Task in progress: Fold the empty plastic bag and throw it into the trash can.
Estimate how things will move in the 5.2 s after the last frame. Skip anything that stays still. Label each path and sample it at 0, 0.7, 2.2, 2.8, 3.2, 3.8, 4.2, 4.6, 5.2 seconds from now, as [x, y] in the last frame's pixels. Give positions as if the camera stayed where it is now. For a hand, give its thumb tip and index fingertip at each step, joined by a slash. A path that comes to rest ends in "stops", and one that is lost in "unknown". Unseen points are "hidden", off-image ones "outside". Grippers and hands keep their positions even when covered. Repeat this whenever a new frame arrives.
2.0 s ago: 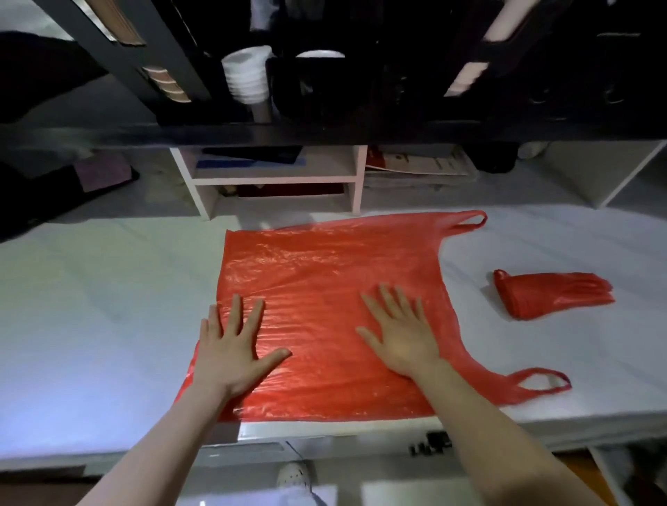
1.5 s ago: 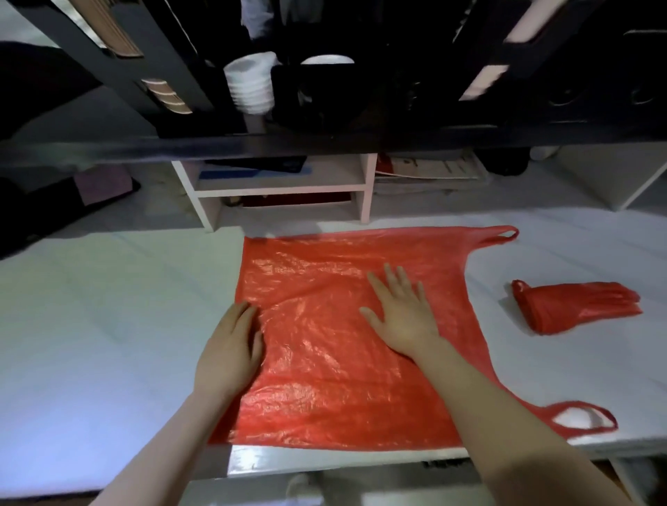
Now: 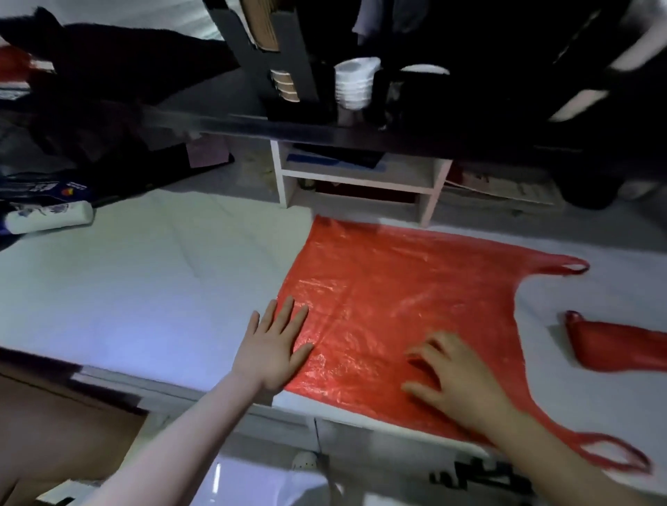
large red plastic bag: [406, 323] [416, 343] [390, 340] [400, 328] [407, 321] [394, 332] [394, 336] [390, 334] [389, 333]
left hand: [310, 341]/[302, 302] [288, 429]/[295, 395] [241, 340]/[250, 361] [263, 326]/[262, 333] [265, 342]/[265, 347] [256, 338]/[255, 342] [252, 346]/[251, 348] [253, 346]/[245, 329] [326, 327]/[313, 291]
right hand: [400, 386]/[406, 349] [535, 444]/[524, 421] [488, 343]/[496, 335] [510, 345]/[512, 349] [527, 360]/[521, 344] [506, 353]/[520, 358] [516, 361]/[522, 371] [510, 359]/[516, 366] [513, 349]/[523, 360]

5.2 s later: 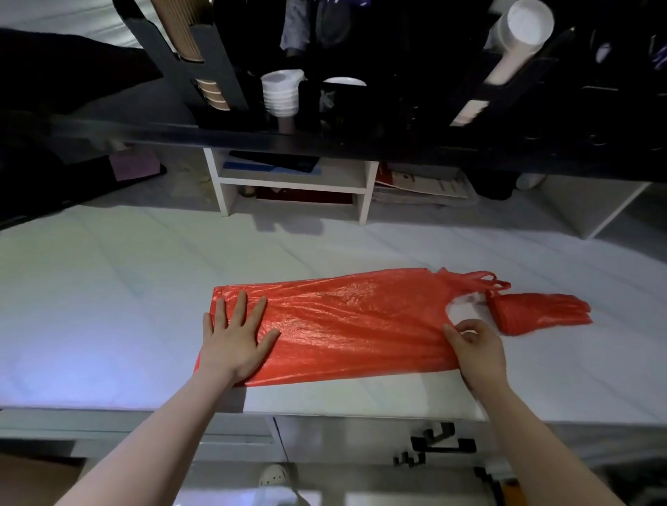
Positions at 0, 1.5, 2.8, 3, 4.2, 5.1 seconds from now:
large red plastic bag: [339, 326] [340, 329] [373, 324] [388, 336] [403, 346] [400, 320]
left hand: [277, 327]/[262, 294] [275, 327]/[261, 294] [302, 349]/[282, 340] [319, 363]/[306, 352] [340, 421]/[350, 375] [352, 364]/[344, 360]
right hand: [444, 322]/[453, 331] [400, 308]/[432, 280] [383, 371]/[391, 332] [400, 384]/[408, 344] [432, 451]/[426, 411] [449, 382]/[450, 398]

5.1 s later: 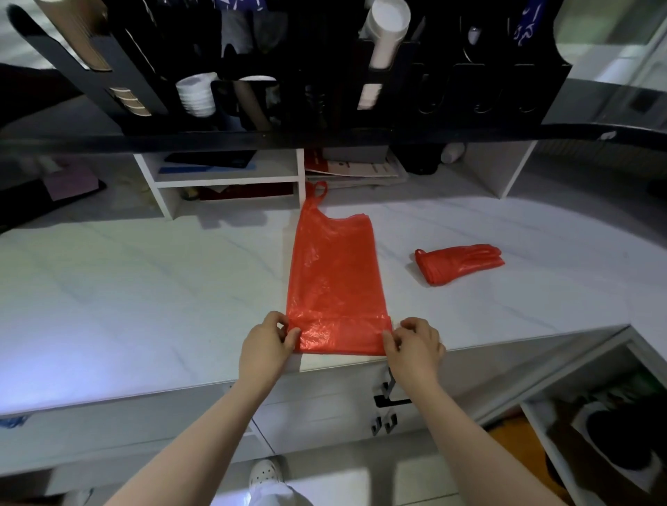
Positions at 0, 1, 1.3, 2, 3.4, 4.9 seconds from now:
large red plastic bag: [336, 284] [341, 292] [340, 289] [339, 291] [334, 296] [330, 325]
left hand: [297, 328]/[289, 326] [319, 376]/[321, 341] [299, 339]/[302, 324] [330, 354]/[336, 320] [290, 358]/[302, 331] [295, 393]/[300, 353]
right hand: [385, 330]/[388, 345] [385, 359]/[365, 335] [385, 332]/[389, 336] [362, 343]/[374, 303] [378, 328]/[393, 306] [379, 368]/[366, 342]

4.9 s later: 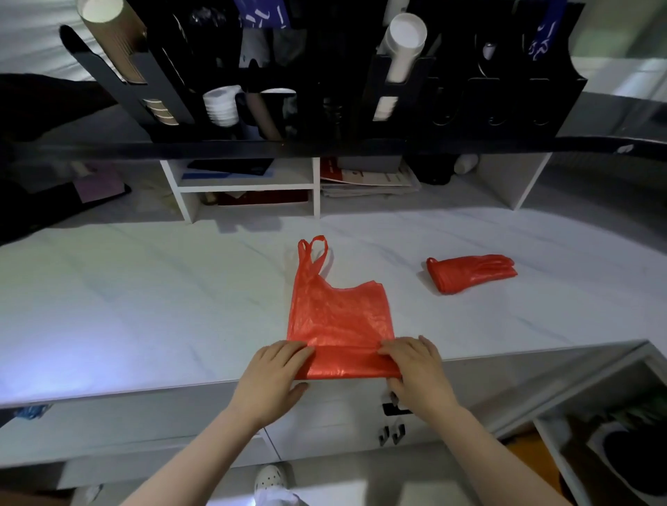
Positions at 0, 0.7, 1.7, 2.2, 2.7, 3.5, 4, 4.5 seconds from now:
large red plastic bag: [341, 329] [337, 331] [337, 355] [339, 345] [335, 325] [388, 273] [427, 231] [507, 232]
small folded red plastic bag: [469, 272] [469, 272] [469, 272] [469, 272] [469, 272] [469, 272] [461, 277] [586, 263]
left hand: [305, 394]/[311, 356] [313, 371]/[311, 345] [298, 369]/[300, 346] [294, 348]/[306, 326] [295, 318]/[284, 299] [355, 282]/[359, 269] [417, 255]/[413, 247] [480, 248]/[507, 233]
right hand: [388, 373]/[376, 348] [370, 382]/[369, 339] [384, 354]/[383, 351] [363, 372]/[363, 333] [371, 320]/[384, 300] [419, 278]/[399, 262] [492, 276]/[471, 256] [606, 295]/[600, 273]

